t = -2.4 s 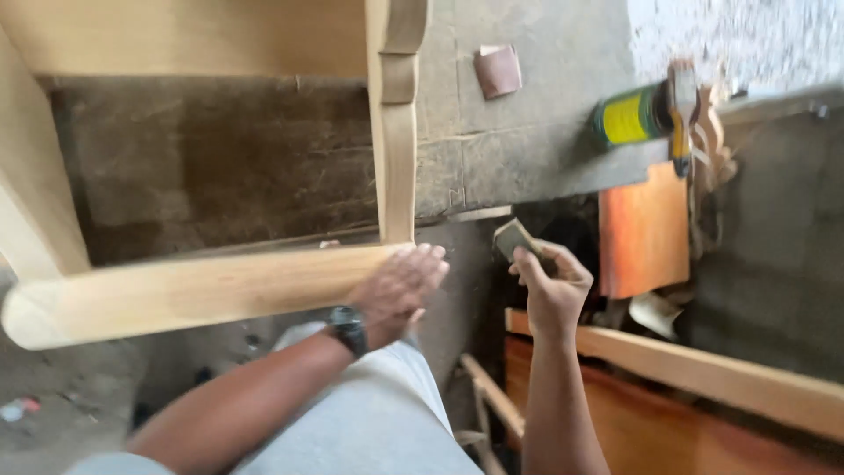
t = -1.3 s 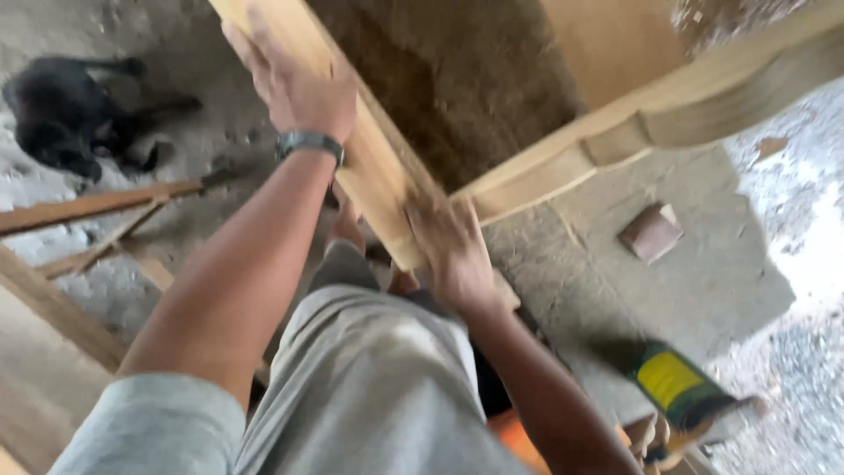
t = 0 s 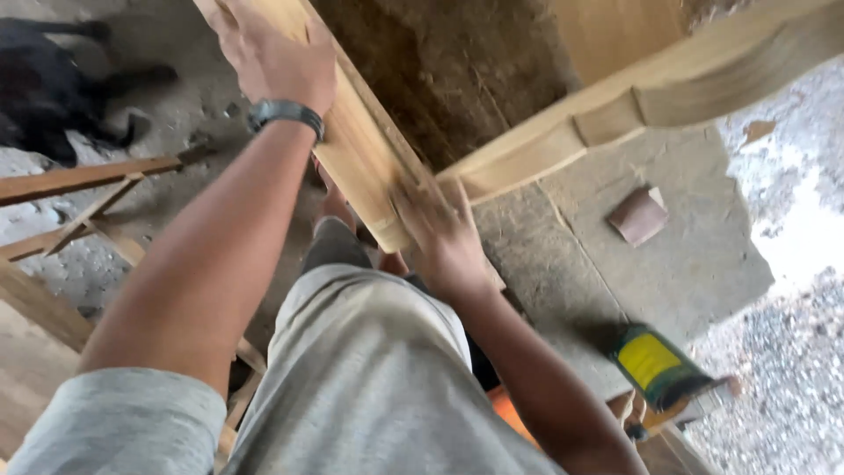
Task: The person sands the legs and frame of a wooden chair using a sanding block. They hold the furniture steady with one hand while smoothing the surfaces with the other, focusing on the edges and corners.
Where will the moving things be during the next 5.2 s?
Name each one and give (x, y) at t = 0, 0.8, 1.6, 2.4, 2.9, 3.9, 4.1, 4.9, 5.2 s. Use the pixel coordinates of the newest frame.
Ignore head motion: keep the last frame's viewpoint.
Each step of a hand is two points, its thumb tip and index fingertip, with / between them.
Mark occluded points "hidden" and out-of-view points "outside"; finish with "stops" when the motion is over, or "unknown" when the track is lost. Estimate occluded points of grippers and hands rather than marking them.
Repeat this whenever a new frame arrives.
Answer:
small dark gray sanding block: (407, 203) (371, 167) (409, 219) (395, 188) (405, 207) (355, 183) (384, 224) (410, 213) (405, 213)
right hand: (407, 237)/(395, 190) (400, 210)/(367, 165) (427, 248)/(410, 226) (398, 202)/(386, 177) (420, 234)/(401, 207) (390, 248)/(345, 185) (373, 251)/(375, 217) (405, 237)/(398, 217) (373, 250)/(395, 223)

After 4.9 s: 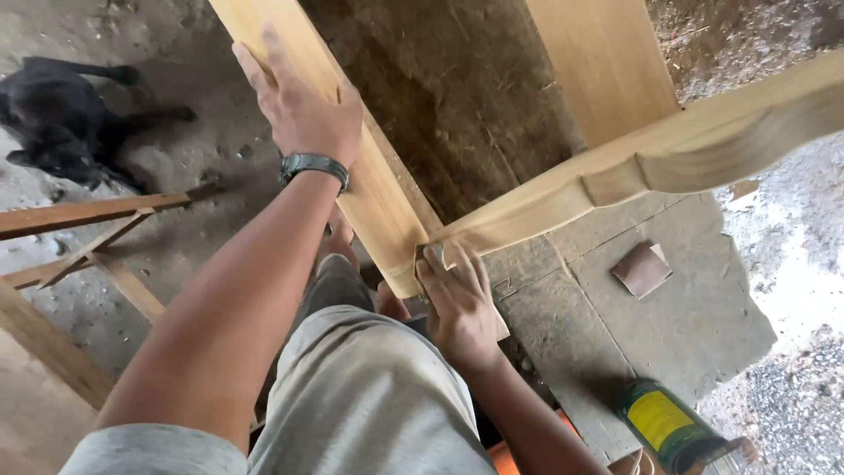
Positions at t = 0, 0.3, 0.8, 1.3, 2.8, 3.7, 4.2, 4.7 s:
small dark gray sanding block: (431, 259) (426, 258) (403, 227) (429, 273) (409, 233) (419, 272) (413, 268) (382, 210)
left hand: (335, 87)/(262, 28) (335, 86)/(261, 28) (337, 86)/(267, 50) (335, 78)/(266, 51) (338, 81)/(289, 59) (334, 82)/(282, 50) (340, 81)/(294, 67) (334, 77)/(290, 52)
right hand: (426, 282)/(418, 262) (392, 293)/(416, 268) (407, 251)/(393, 233) (441, 303)/(424, 282) (410, 240)/(401, 219) (433, 303)/(407, 278) (406, 288)/(400, 267) (389, 234)/(373, 215)

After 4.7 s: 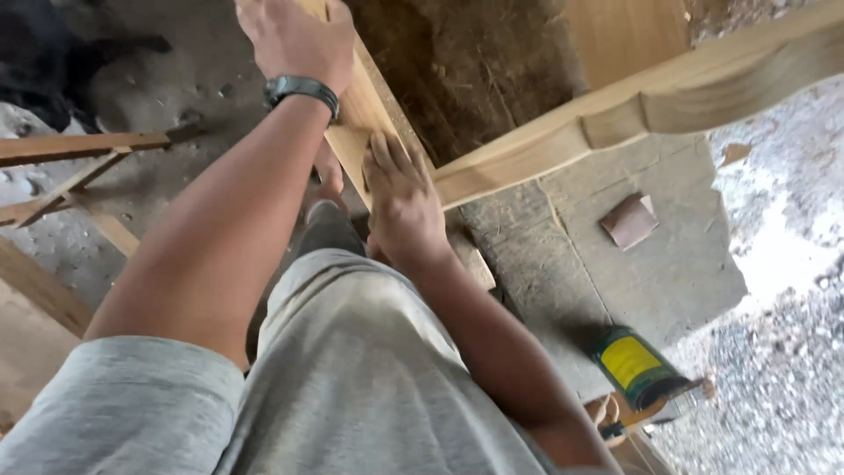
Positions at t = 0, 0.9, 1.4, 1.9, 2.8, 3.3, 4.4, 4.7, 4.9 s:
small dark gray sanding block: (376, 148) (405, 212) (411, 205) (393, 163) (425, 223) (409, 186) (410, 192) (427, 225) (395, 161)
right hand: (383, 174)/(366, 153) (412, 235)/(393, 217) (411, 224)/(403, 190) (397, 181)/(385, 161) (432, 250)/(417, 226) (403, 207)/(396, 181) (410, 220)/(398, 180) (429, 248)/(418, 232) (389, 174)/(387, 156)

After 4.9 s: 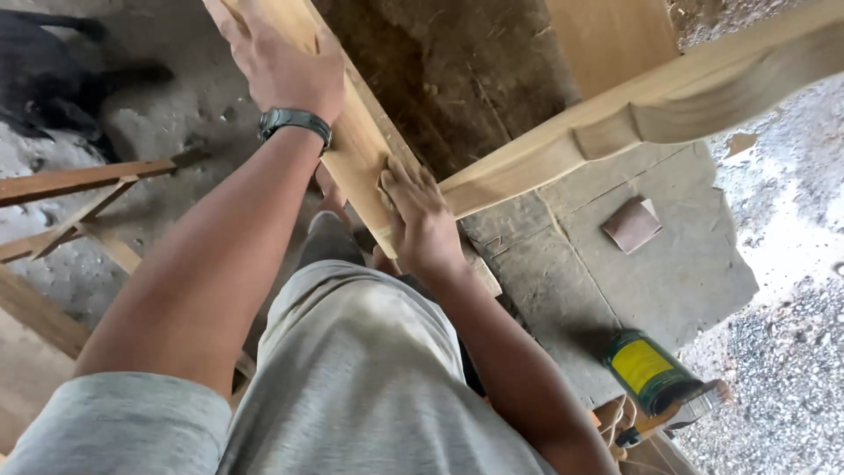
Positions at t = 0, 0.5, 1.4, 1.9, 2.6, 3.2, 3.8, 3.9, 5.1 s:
small dark gray sanding block: (390, 181) (418, 235) (403, 206) (394, 203) (359, 180) (398, 238) (351, 161) (377, 188) (366, 164)
left hand: (315, 31)/outside (314, 30)/outside (323, 25)/outside (320, 34)/(269, 8) (309, 36)/(313, 53) (307, 23)/outside (308, 33)/outside (308, 32)/outside (308, 21)/outside
right hand: (385, 194)/(382, 176) (412, 265)/(410, 232) (403, 224)/(394, 198) (379, 248)/(383, 191) (369, 226)/(349, 173) (402, 268)/(387, 240) (364, 202)/(348, 166) (382, 224)/(359, 184) (371, 192)/(358, 158)

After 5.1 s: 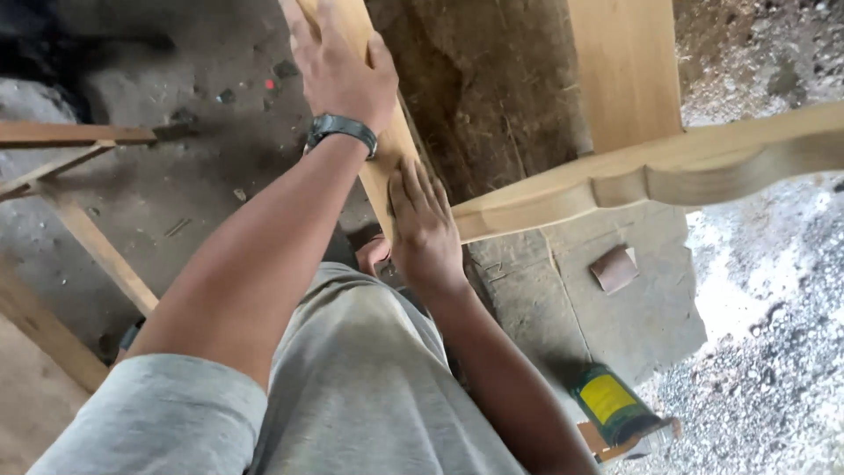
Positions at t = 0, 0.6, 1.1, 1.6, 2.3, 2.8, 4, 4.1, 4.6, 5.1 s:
small dark gray sanding block: (402, 178) (434, 256) (415, 201) (418, 199) (416, 188) (412, 117) (522, 326) (510, 330) (502, 323) (535, 342)
left hand: (368, 36)/outside (367, 41)/(316, 9) (365, 38)/outside (366, 39)/outside (365, 38)/outside (375, 48)/outside (413, 203)/(421, 177) (434, 270)/(436, 244) (433, 238)/(431, 192) (431, 252)/(437, 214)
right hand: (402, 205)/(396, 171) (433, 281)/(429, 254) (414, 212)/(410, 182) (418, 224)/(410, 187) (420, 205)/(412, 178) (417, 136)/(392, 113) (549, 316)/(543, 308) (539, 320)/(527, 307) (491, 323)/(499, 322) (544, 329)/(527, 327)

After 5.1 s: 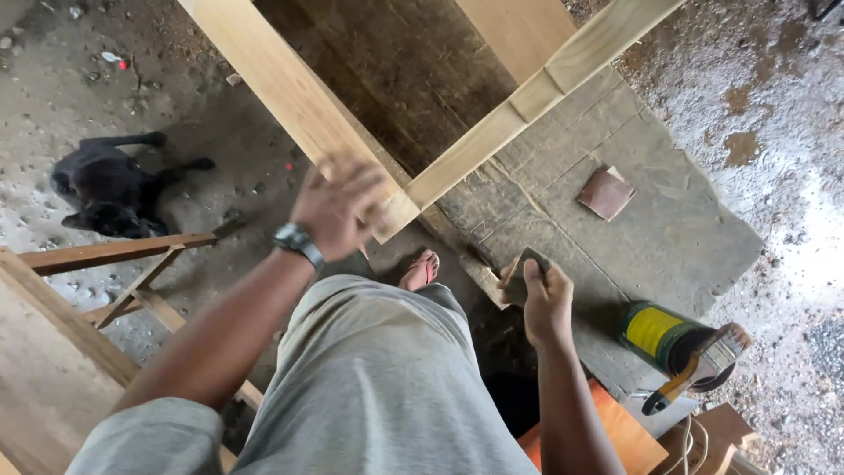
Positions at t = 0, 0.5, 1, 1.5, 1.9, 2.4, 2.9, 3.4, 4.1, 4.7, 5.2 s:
small dark gray sanding block: (526, 274) (470, 203) (408, 227) (409, 230) (395, 241) (406, 217) (386, 235) (409, 215) (364, 276) (421, 204) (407, 216)
left hand: (390, 212)/(388, 181) (372, 240)/(373, 196) (383, 128)/(367, 124) (377, 127)/(368, 126) (372, 125)/(359, 123) (373, 128)/(357, 130) stops
right hand: (528, 258)/(514, 264) (459, 192)/(457, 203) (414, 215)/(409, 241) (421, 212)/(416, 241) (404, 224)/(390, 252) (419, 204)/(415, 237) (397, 221)/(388, 259) (421, 200)/(422, 234) (384, 268)/(369, 277) (415, 183)/(422, 203) (404, 200)/(403, 226)

